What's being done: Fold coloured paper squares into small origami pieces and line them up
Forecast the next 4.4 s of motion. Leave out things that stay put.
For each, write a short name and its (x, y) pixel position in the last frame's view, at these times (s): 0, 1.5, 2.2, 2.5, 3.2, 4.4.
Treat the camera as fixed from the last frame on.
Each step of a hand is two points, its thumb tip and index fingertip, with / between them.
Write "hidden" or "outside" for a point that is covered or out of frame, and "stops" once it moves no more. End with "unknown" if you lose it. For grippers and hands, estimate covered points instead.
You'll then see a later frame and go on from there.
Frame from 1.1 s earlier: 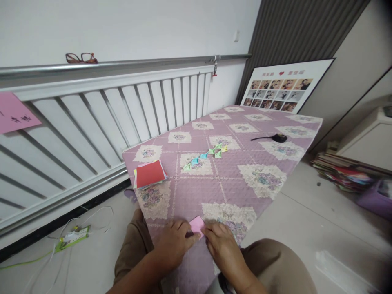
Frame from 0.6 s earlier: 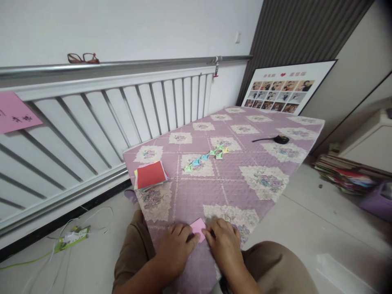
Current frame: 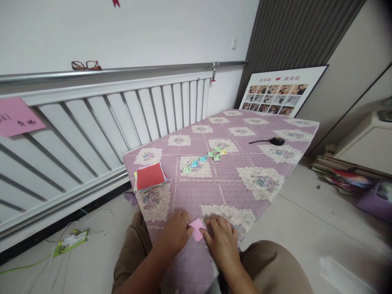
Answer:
pink origami paper: (197, 229) (197, 235) stops
left hand: (190, 228)/(190, 223) (191, 234)/(193, 238) (187, 240)/(188, 245) (188, 237)/(188, 242) (187, 237)/(191, 236) (185, 250)/(193, 240)
right hand: (205, 229)/(207, 224) (202, 235)/(201, 238) (201, 236)/(204, 241) (201, 233)/(205, 239) (202, 233)/(205, 235) (197, 252)/(194, 239)

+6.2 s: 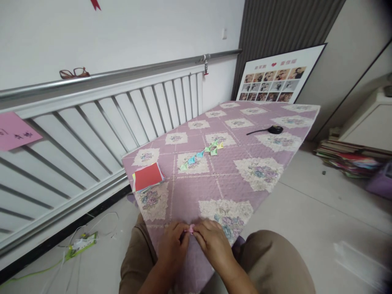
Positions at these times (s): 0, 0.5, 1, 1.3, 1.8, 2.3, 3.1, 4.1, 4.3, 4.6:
left hand: (186, 232)/(191, 231) (194, 229)/(197, 224) (190, 229)/(197, 229) (190, 234)/(199, 230) (193, 240)/(200, 233) (195, 247)/(200, 236) (188, 246)/(197, 234) (193, 238)/(199, 235) (193, 236)/(198, 234) (193, 231)/(196, 234)
right hand: (195, 231)/(193, 231) (203, 226)/(200, 229) (203, 228)/(200, 231) (205, 230)/(200, 232) (203, 231)/(200, 233) (200, 225)/(202, 231) (200, 222)/(203, 224) (203, 234)/(198, 231) (201, 233)/(199, 233) (201, 229)/(201, 232)

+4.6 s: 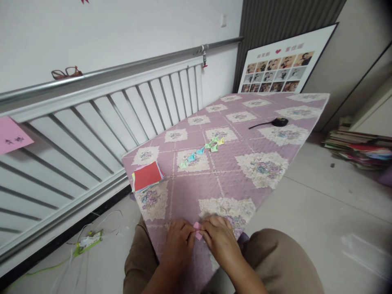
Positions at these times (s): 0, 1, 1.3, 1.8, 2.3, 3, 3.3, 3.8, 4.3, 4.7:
left hand: (192, 231)/(196, 234) (193, 225)/(191, 233) (194, 225)/(191, 233) (192, 226)/(193, 229) (194, 232)/(200, 229) (197, 229)/(203, 225) (196, 230)/(201, 225) (196, 230)/(198, 234) (196, 223)/(198, 230) (195, 223)/(198, 229)
right hand: (201, 229)/(200, 232) (199, 222)/(203, 230) (199, 221)/(203, 228) (201, 222)/(202, 224) (204, 230)/(199, 228) (205, 231)/(198, 226) (203, 226)/(200, 228) (201, 228)/(202, 233) (203, 224)/(201, 227) (202, 223)/(201, 227)

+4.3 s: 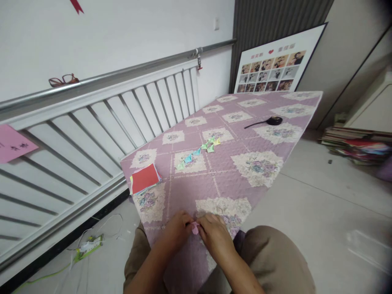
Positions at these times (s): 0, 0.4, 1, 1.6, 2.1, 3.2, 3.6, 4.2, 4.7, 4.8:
pink origami paper: (195, 228) (195, 228) (195, 229) (195, 228) (195, 227) (195, 223) (196, 219) (195, 223) stops
left hand: (192, 224)/(195, 230) (191, 223)/(194, 229) (190, 233)/(195, 226) (189, 239)/(196, 229) (183, 231)/(190, 222) (186, 222)/(189, 225) (186, 221)/(187, 223) (186, 228)/(191, 219) (192, 225)/(194, 227) (192, 226)/(194, 224)
right hand: (199, 224)/(198, 228) (199, 224)/(198, 228) (200, 228)/(198, 232) (202, 231)/(195, 229) (203, 229)/(196, 225) (201, 222)/(200, 228) (204, 219)/(206, 225) (205, 224)/(203, 225) (207, 223)/(202, 220) (207, 223)/(202, 220)

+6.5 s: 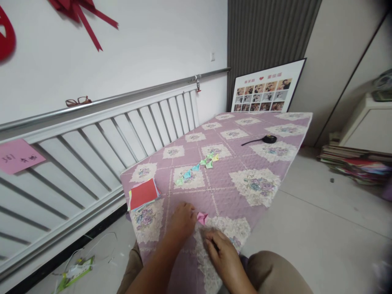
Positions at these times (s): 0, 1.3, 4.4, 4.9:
pink origami paper: (202, 218) (205, 190) (198, 169) (198, 169)
red paper square: (143, 194) (143, 194) (141, 189) (140, 183)
left hand: (192, 213)/(193, 210) (174, 210)/(178, 204) (144, 199)/(146, 195) (135, 192)/(140, 188)
right hand: (208, 239)/(204, 243) (208, 196)/(207, 200) unknown

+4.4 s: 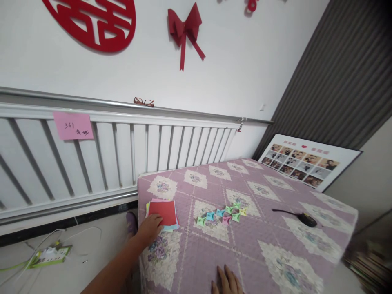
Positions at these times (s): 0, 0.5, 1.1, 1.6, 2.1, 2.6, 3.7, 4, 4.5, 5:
red paper square: (163, 212) (171, 210) (184, 269) (188, 253) (192, 282) (192, 281) (194, 284) stops
left hand: (162, 225)/(164, 220) (162, 218)/(166, 214) (173, 269)/(173, 265) (178, 266)/(182, 260) outside/(193, 293) outside/(177, 275) outside outside outside/(190, 293) outside/(185, 291)

